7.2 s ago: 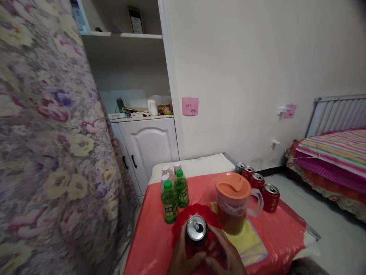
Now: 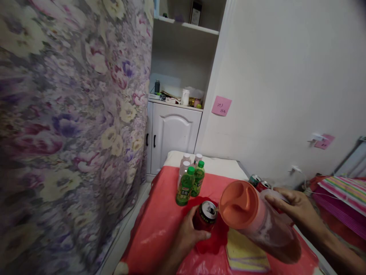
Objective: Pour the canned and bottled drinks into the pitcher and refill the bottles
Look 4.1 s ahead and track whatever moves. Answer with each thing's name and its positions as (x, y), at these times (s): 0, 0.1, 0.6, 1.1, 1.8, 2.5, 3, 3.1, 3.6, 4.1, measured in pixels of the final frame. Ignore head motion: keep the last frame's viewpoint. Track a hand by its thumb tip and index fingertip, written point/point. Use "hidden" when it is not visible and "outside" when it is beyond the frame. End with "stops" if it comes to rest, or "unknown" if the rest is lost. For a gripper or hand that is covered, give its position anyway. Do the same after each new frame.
right hand: (266, 197)/(279, 210) (265, 197)/(279, 210) (266, 196)/(280, 210) (265, 196)/(278, 208) (265, 195)/(274, 206) (265, 194)/(275, 206) (265, 194)/(267, 204) (265, 194)/(267, 204) (266, 194)/(276, 207) (266, 194)/(277, 209)

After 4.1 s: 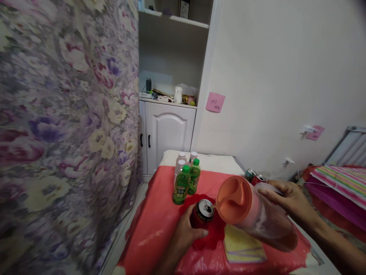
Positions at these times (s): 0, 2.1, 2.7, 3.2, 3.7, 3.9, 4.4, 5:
red can with black top band: (202, 214) (202, 214) (201, 211) (200, 206) (199, 206) (202, 207) stops
clear pitcher with orange lid: (254, 212) hidden (242, 219) (247, 217) (245, 201) (247, 198) (245, 194) (244, 195)
left hand: (206, 234)/(202, 203) (207, 234)/(202, 203) (208, 230)/(203, 201) (207, 216)/(198, 197) (207, 217)/(197, 196) (208, 217)/(198, 198) (209, 216)/(200, 199) (209, 215)/(198, 198)

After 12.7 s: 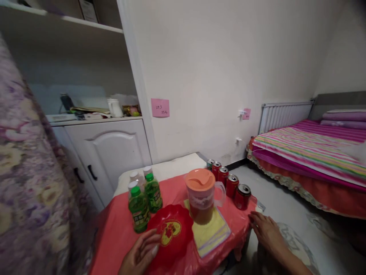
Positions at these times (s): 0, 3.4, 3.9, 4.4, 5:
green plastic tea bottle: (139, 210) (165, 247) (171, 255) stops
green bottle cap: (135, 190) (184, 230) (192, 239) (192, 234) (191, 235)
right hand: (253, 224)/(248, 217) (181, 238)/(182, 228) (192, 247)/(187, 232) (191, 242)/(186, 230) (192, 243)/(186, 230)

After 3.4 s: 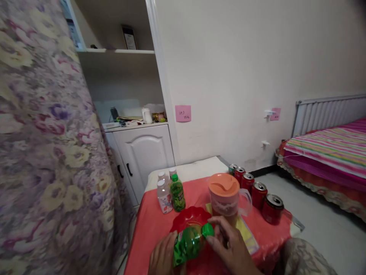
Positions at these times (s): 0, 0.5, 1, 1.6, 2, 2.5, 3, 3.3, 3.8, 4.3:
green plastic tea bottle: (190, 242) (196, 251) (195, 250) (196, 251) (198, 252) (178, 241) (183, 231) (183, 230) (184, 229) (185, 227)
green bottle cap: (208, 230) (216, 240) (216, 235) (216, 236) (224, 238) (261, 229) (254, 226) stops
left hand: (178, 258)/(177, 235) (186, 264)/(185, 240) (183, 264)/(184, 239) (188, 263)/(187, 240) (190, 262)/(188, 239) (185, 254)/(176, 232) (191, 236)/(180, 221) (192, 233)/(180, 219) (190, 235)/(181, 219) (186, 226)/(185, 215)
right hand: (207, 236)/(206, 227) (217, 247)/(212, 231) (217, 242)/(211, 230) (218, 243)/(211, 230) (221, 244)/(216, 233) (257, 229)/(257, 228) (252, 227)/(251, 223) (256, 231)/(254, 222) (255, 213)/(255, 205) (243, 193)/(246, 204)

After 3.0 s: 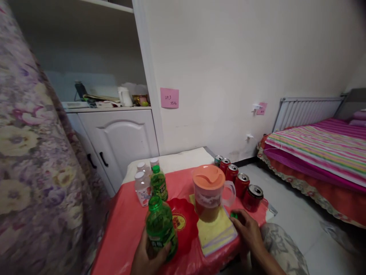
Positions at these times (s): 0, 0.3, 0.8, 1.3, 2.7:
green plastic tea bottle: (161, 228) (162, 225) (162, 226) (163, 222) (168, 223)
left hand: (169, 236)/(158, 218) (170, 233)/(158, 216) (168, 235)/(160, 215) (164, 225)/(164, 212) (173, 236)/(166, 211)
right hand: (232, 217)/(232, 213) (235, 221)/(234, 212) (237, 206)/(237, 197) (228, 187)/(229, 197) unknown

